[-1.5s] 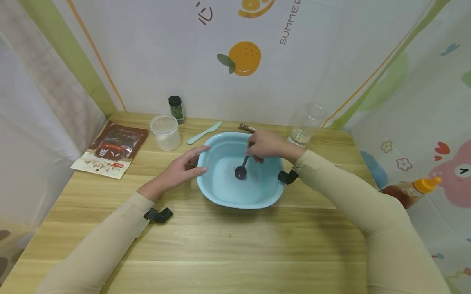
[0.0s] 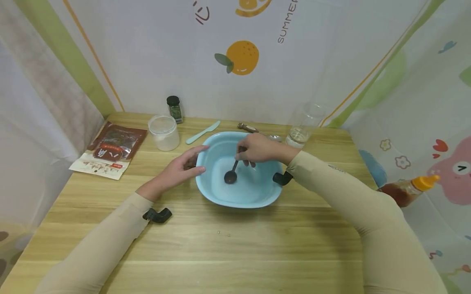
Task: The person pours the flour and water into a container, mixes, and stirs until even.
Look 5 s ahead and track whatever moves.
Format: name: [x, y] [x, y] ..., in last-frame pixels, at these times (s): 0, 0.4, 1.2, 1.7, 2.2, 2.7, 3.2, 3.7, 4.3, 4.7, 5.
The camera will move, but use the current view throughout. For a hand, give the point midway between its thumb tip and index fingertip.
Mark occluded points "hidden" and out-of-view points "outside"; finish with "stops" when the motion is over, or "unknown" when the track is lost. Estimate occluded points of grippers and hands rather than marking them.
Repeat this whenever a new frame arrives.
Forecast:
dark brown spoon: [235, 167] [233, 164] [233, 181] [223, 157] [251, 157] [239, 182] [236, 156] [237, 172] [251, 155] [232, 159] [245, 175]
right hand: [239, 160] [237, 156] [235, 171] [226, 152] [255, 153] [240, 175] [241, 153] [241, 164] [252, 149] [234, 156] [246, 168]

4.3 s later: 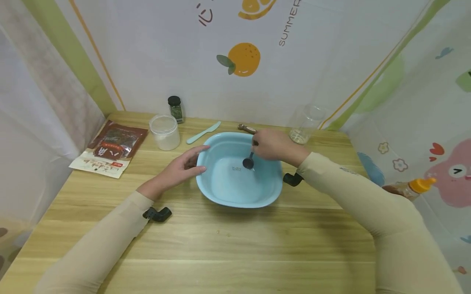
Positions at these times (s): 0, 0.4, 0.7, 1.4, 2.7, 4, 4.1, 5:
dark brown spoon: [251, 156] [232, 159] [245, 176] [258, 162] [244, 154] [233, 153] [240, 154] [247, 170]
right hand: [253, 150] [235, 157] [246, 169] [256, 156] [247, 150] [236, 152] [245, 151] [247, 164]

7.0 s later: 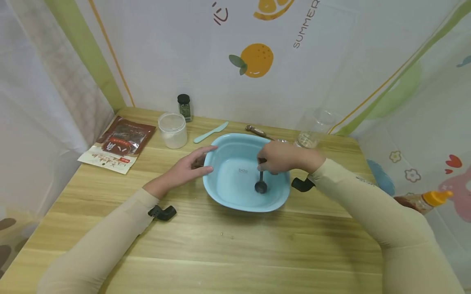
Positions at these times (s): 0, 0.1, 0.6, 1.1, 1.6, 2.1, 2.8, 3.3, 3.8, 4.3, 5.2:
dark brown spoon: [261, 177] [252, 185] [238, 158] [233, 159] [235, 169] [262, 162] [249, 168] [262, 158] [264, 162] [274, 164] [312, 165]
right hand: [260, 170] [253, 177] [241, 155] [237, 158] [239, 166] [263, 159] [253, 168] [266, 160] [270, 165] [282, 169] [321, 169]

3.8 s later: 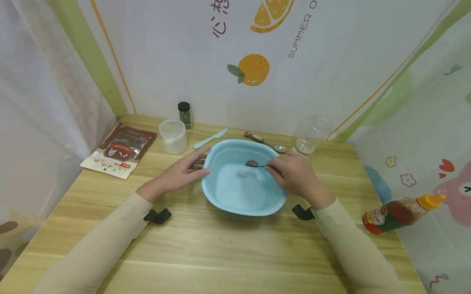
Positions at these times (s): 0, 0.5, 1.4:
dark brown spoon: [261, 166] [271, 168] [308, 169]
right hand: [267, 169] [279, 173] [316, 173]

